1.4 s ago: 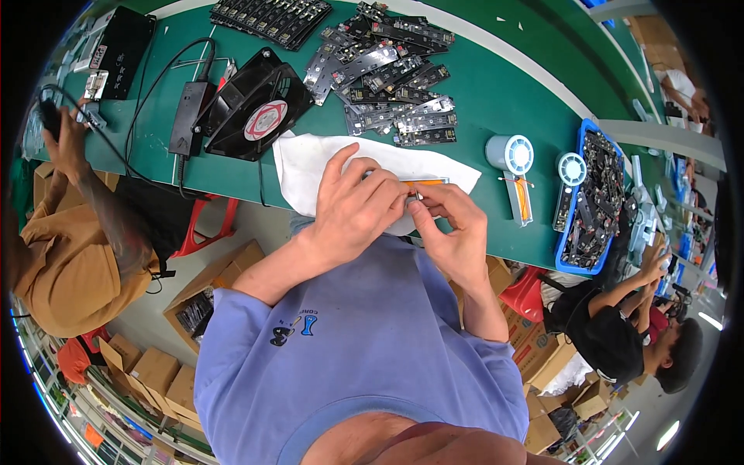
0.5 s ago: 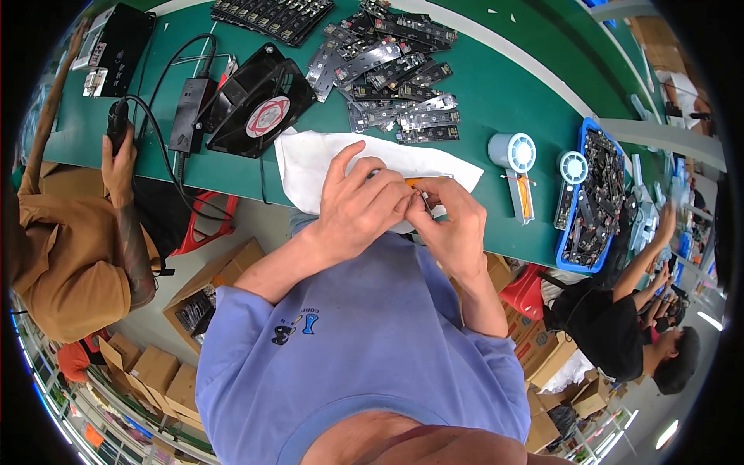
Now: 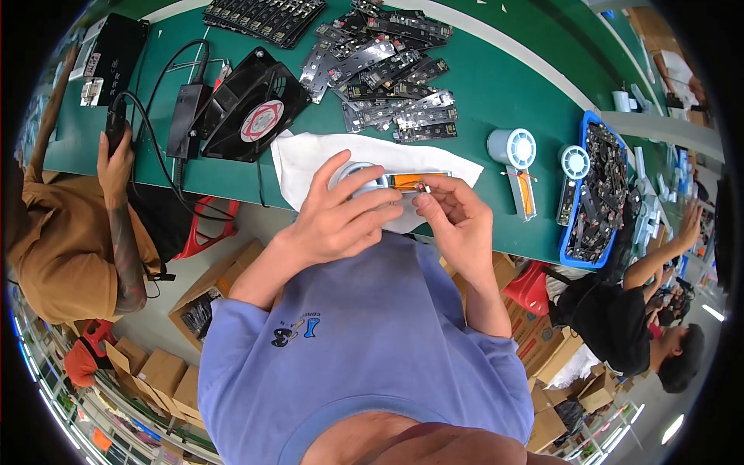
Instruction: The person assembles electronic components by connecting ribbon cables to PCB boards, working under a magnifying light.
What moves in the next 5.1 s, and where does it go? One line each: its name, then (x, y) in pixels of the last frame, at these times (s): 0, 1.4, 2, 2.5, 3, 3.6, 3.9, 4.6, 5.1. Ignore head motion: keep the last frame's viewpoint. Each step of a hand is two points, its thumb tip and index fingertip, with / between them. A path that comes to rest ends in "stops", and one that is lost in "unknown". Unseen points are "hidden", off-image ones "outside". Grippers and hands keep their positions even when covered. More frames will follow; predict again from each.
narrow black circuit board: (423, 189) (415, 200) (391, 238) (364, 243) (368, 231) (373, 229) (381, 220) (425, 203) (427, 201)
left hand: (380, 215)/(391, 208) (397, 197)/(401, 190) (384, 229)/(388, 220) (384, 240)/(386, 221) (375, 240)/(375, 223) (380, 238)/(361, 225) (376, 235)/(366, 218) (382, 195)/(388, 181) (375, 207)/(388, 195)
right hand: (419, 199)/(420, 180) (412, 207)/(413, 188) (404, 215)/(401, 197) (399, 224)/(394, 209) (396, 226)/(389, 212) (396, 227)/(391, 215) (403, 231)/(415, 215) (420, 218)/(427, 192) (423, 214)/(428, 188)

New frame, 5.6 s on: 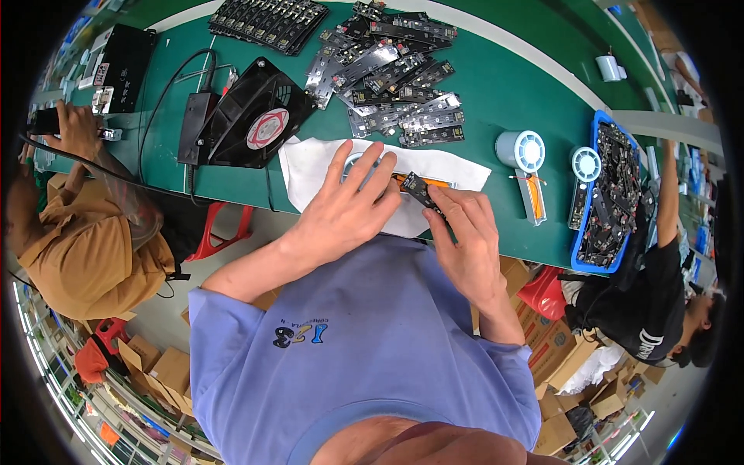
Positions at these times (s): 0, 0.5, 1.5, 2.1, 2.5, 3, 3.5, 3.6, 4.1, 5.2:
light blue handheld fan body with orange battery: (395, 178) (392, 187) (466, 136) outside outside outside hidden hidden hidden hidden
light blue handheld fan body with orange battery: (525, 166) (525, 166) (525, 166) (525, 166) (525, 166) (417, 201) (404, 197) (404, 198) (418, 200) (416, 194)
narrow black circuit board: (423, 194) (410, 191) (491, 157) outside outside outside hidden hidden hidden hidden
narrow black circuit board: hidden hidden hidden hidden hidden hidden (431, 108) (433, 107) (488, 162) (443, 192)
left hand: (374, 203)/(387, 184) (386, 202)/(396, 172) (375, 211)/(378, 198) (375, 194)/(379, 184) (376, 186)/(380, 176) (408, 228)/(417, 165) (375, 219)/(397, 183) (378, 225)/(404, 191) (407, 205)/(419, 194) (411, 188)/(414, 179)
right hand: (430, 214)/(432, 188) (432, 213)/(425, 184) (496, 179)/(497, 156) outside (503, 121)/(524, 78) (416, 222)/(412, 171) (450, 109)/(448, 88) (457, 107)/(455, 87) (496, 166)/(503, 138) (444, 197)/(440, 179)

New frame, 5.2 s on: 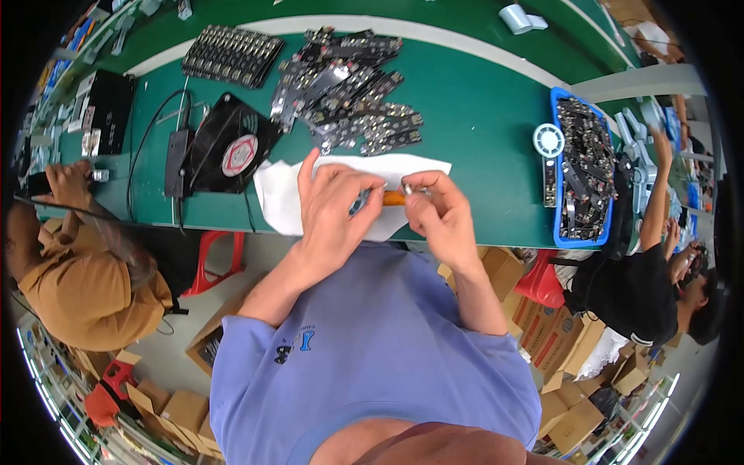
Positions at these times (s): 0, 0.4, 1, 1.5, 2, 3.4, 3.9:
light blue handheld fan body with orange battery: (382, 198) (365, 200) (366, 195) (353, 185) (354, 185) (360, 198) (360, 198)
narrow black circuit board: (409, 192) (406, 205) (414, 213) (414, 212) (411, 211) (368, 236) (371, 237)
left hand: (378, 193)/(379, 183) (382, 194)/(380, 188) (384, 195)/(382, 189) (383, 195)/(382, 192) (383, 199)/(383, 193) (373, 253)/(366, 234) (371, 248)/(360, 230)
right hand: (410, 197)/(404, 181) (403, 194)/(394, 180) (409, 193)/(398, 179) (407, 201)/(400, 184) (404, 205)/(400, 188) (385, 224)/(382, 214) (382, 229)/(374, 221)

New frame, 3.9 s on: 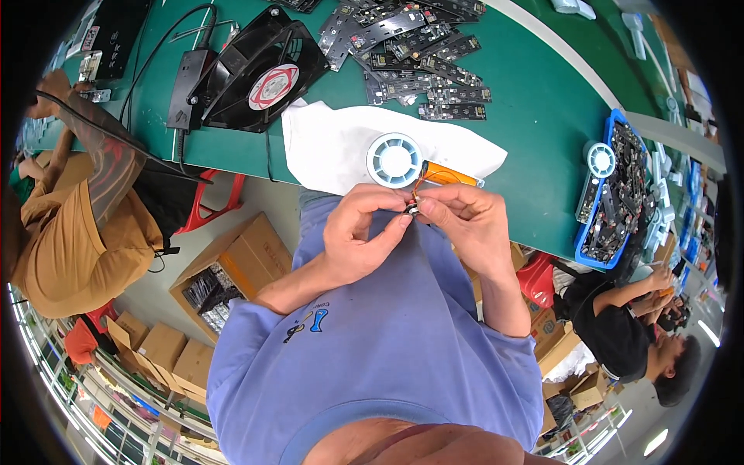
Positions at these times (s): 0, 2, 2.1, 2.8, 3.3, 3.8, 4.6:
narrow black circuit board: (409, 210) (406, 213) (423, 205) (446, 179) (452, 167) (449, 183) (445, 184)
left hand: (404, 222)/(400, 201) (392, 212)/(374, 199) (399, 218)/(386, 205) (396, 187)/(414, 182) (423, 175)/(436, 168) (425, 172)/(428, 168) (423, 180)/(432, 173)
right hand: (423, 204)/(415, 192) (400, 222)/(413, 184) (403, 215)/(416, 176) (435, 179)/(437, 146) (451, 171)/(450, 154) (443, 185)/(444, 166) (438, 193)/(440, 172)

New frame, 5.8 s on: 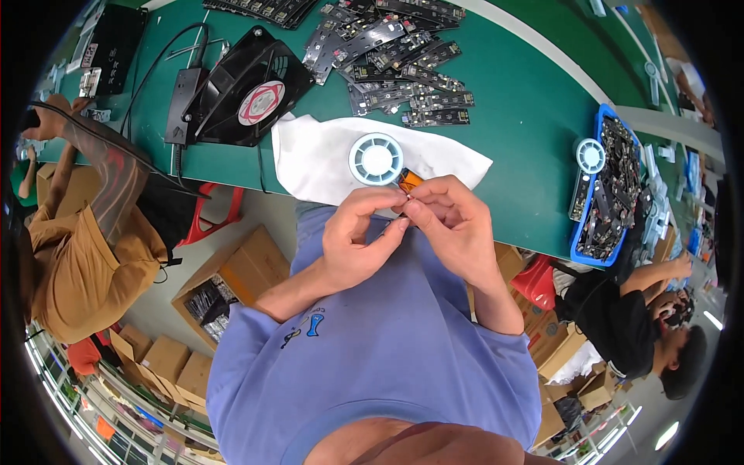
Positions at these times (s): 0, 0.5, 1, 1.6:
narrow black circuit board: (402, 216) (377, 229) (379, 228) (413, 209)
right hand: (409, 207)/(410, 195) (409, 210)/(407, 196) (409, 218)/(403, 200) (400, 229)/(429, 194)

